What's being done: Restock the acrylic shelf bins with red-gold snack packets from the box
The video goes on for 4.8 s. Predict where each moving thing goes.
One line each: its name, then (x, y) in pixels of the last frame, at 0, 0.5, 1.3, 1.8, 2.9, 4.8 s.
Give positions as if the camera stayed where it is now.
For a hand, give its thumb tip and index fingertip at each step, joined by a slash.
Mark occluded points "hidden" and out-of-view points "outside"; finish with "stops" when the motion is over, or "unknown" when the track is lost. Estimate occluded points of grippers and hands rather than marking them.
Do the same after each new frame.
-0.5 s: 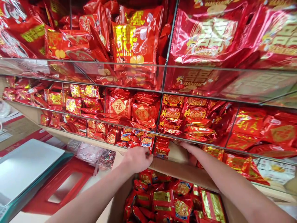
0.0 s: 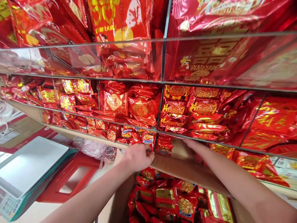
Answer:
left hand: (153, 153)/(149, 154) (151, 152)/(148, 153) (149, 158)/(149, 153) outside/(173, 211) outside/(191, 194) (148, 150)/(146, 154)

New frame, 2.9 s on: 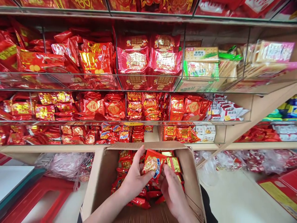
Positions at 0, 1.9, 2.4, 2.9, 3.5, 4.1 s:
red-gold snack packet: (153, 165) hidden hidden hidden (148, 131) (148, 131)
left hand: (154, 171)/(144, 147) (123, 139)/(122, 144) (123, 139)/(122, 144) (122, 138)/(121, 143) (122, 141)/(123, 142) (151, 165)/(153, 165)

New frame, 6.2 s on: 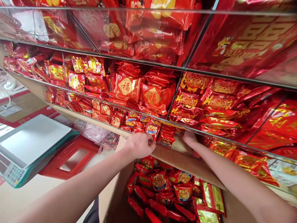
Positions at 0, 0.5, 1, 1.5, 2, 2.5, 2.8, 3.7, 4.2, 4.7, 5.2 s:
red-gold snack packet: (213, 197) (213, 197) (213, 197) (201, 202) outside outside outside (185, 137) (181, 134) (182, 134) (188, 137)
red-gold snack packet: (208, 216) (208, 216) (208, 216) (208, 216) (208, 216) (208, 216) (208, 216) (208, 216) (208, 216) (208, 216) (201, 209)
left hand: (153, 142)/(150, 144) (153, 142)/(150, 143) (154, 141)/(150, 141) (155, 143)/(151, 142) (196, 222)/(191, 195) outside outside (156, 143)/(152, 143) (155, 140)/(152, 142) (154, 140)/(153, 141) (157, 143)/(153, 143)

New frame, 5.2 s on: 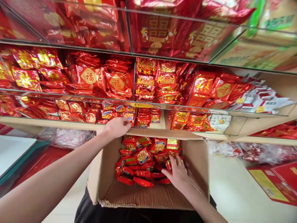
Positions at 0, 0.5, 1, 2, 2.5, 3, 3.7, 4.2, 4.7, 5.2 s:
red-gold snack packet: (174, 165) (175, 165) (166, 172) (180, 147) (157, 122) (154, 120) (151, 120) (155, 118) stops
left hand: (131, 125)/(128, 128) (137, 138)/(143, 129) (163, 163)/(162, 162) (140, 135)/(142, 132) (132, 127)/(130, 132) (130, 126)/(129, 131) (130, 125)/(130, 130) (131, 125)/(129, 130) (133, 129)/(131, 132) (156, 162)/(152, 148)
right hand: (167, 169)/(170, 156) (182, 161)/(177, 154) (179, 165)/(168, 160) (192, 152)/(188, 143) (160, 120)/(160, 120) (153, 123)/(158, 118) (151, 123)/(156, 114) (160, 131)/(157, 127) (176, 168)/(179, 156) (185, 170)/(186, 164)

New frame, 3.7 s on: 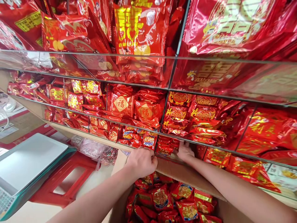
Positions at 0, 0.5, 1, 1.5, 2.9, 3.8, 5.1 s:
red-gold snack packet: (174, 146) (181, 146) (181, 146) (181, 146) (181, 146) hidden hidden
red-gold snack packet: outside outside outside outside outside (194, 160) (180, 150)
left hand: (154, 157)/(152, 160) (155, 157)/(152, 160) (157, 163)/(153, 164) outside/(186, 210) outside (166, 163)/(156, 165) (159, 160)/(156, 163)
right hand: (174, 149)/(180, 139) (195, 179)/(189, 168) outside/(214, 213) outside outside (203, 166)/(200, 157) (184, 154)/(184, 145)

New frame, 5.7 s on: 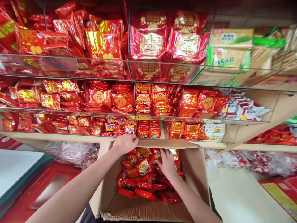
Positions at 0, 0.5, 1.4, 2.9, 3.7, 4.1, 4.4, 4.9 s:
red-gold snack packet: (165, 166) (163, 166) (156, 186) (154, 132) stops
left hand: (138, 139)/(135, 143) (151, 161)/(153, 148) (153, 170)/(153, 172) (127, 136)/(126, 139) (127, 135)/(127, 138) (128, 136)/(127, 138) (127, 136)/(127, 139) (124, 135)/(125, 136)
right hand: (157, 159)/(160, 148) (167, 164)/(169, 163) (165, 181)/(164, 165) (154, 136)/(158, 126) (152, 138)/(152, 128) (158, 179)/(152, 172) (161, 146)/(160, 150) (157, 143)/(159, 149)

